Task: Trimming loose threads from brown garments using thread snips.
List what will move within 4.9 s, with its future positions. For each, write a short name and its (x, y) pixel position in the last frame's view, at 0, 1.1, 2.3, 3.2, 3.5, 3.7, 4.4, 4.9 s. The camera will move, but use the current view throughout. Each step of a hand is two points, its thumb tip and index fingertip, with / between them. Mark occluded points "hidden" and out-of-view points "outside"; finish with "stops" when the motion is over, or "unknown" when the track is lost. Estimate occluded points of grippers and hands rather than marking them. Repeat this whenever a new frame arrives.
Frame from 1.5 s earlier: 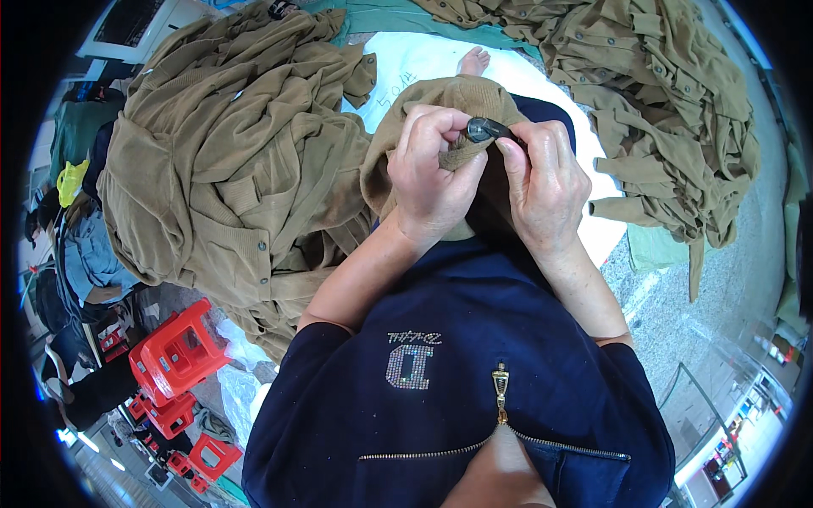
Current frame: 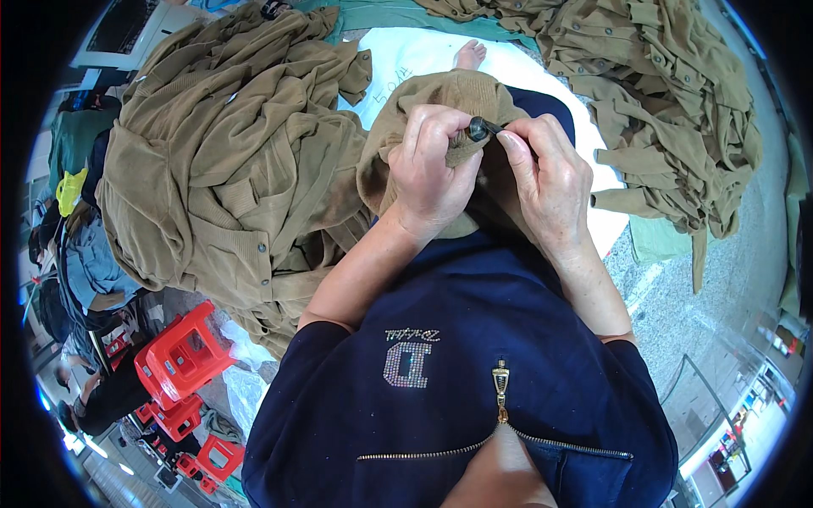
brown knit cardigan: (455, 133) (456, 140) (457, 142) (458, 145) (455, 145) (455, 146) (456, 144) (468, 151)
black thread snips: (497, 130) (506, 136) hidden (529, 144) (501, 141) (494, 162) (487, 203) (527, 111)
left hand: (473, 140)/(467, 124) (471, 147)/(464, 128) (474, 150)/(468, 129) (458, 171)/(446, 163) (458, 160)/(430, 143) (460, 179)/(449, 130) (454, 191)/(452, 177) (433, 182)/(426, 161)
right hand: (499, 139)/(512, 137) (506, 145)/(518, 138) (512, 130)/(504, 133) (493, 138)/(492, 131) (488, 149)/(476, 126) (485, 163)/(470, 147) (478, 183)/(465, 166) (513, 130)/(503, 100)

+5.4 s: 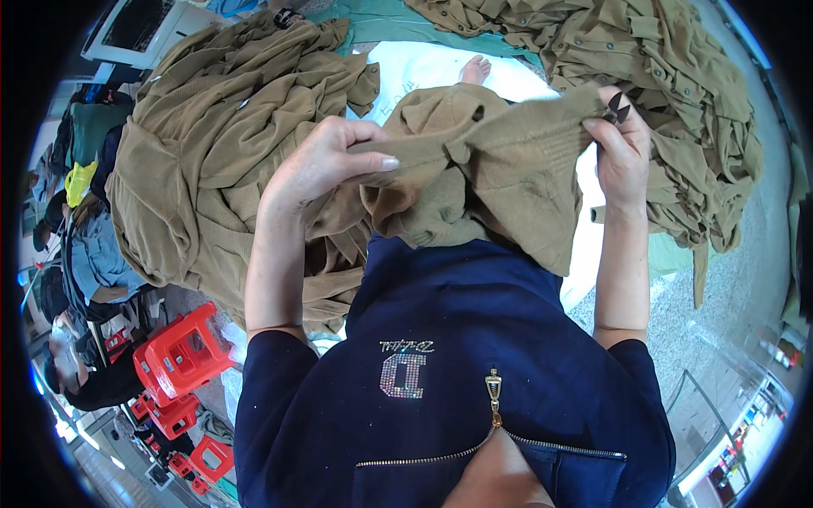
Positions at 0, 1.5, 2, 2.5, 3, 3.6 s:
brown knit cardigan: (467, 159) (457, 172) (456, 169) (468, 178) (469, 180) (451, 172)
black thread snips: (616, 109) (521, 174) (501, 226) (513, 143) (498, 160) (502, 204)
left hand: (390, 164)/(387, 156) (464, 191)/(452, 166) (435, 168)/(455, 143) (449, 169)/(467, 149) (454, 166)/(473, 152) (388, 175)/(391, 162)
right hand: (590, 121)/(580, 100) (493, 180)/(493, 165) (478, 179)/(475, 170) (509, 165)/(515, 124) (508, 171)/(507, 146) (487, 210)/(492, 193)

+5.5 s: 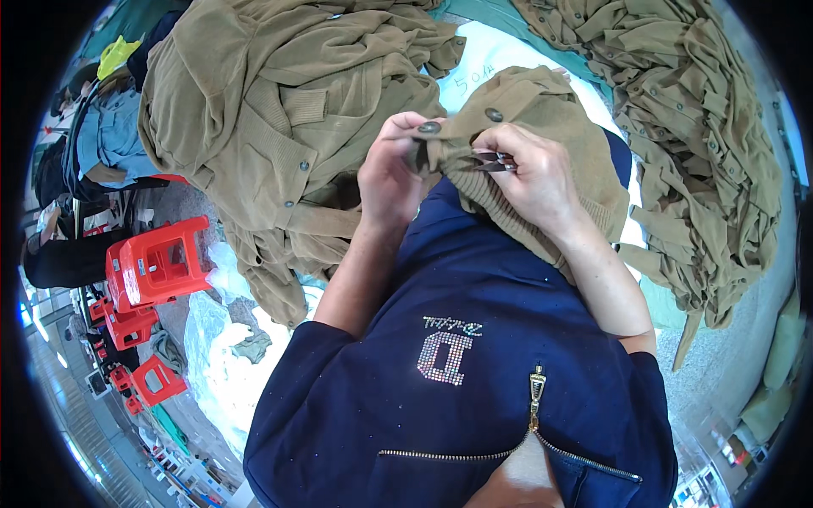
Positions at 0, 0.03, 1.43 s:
black thread snips: (493, 161) (493, 160) (548, 147)
left hand: (402, 134)/(419, 121) (398, 128)/(423, 120) (458, 156)/(454, 129)
right hand: (488, 156)/(489, 144) (488, 156)/(487, 146) (518, 142)/(510, 138)

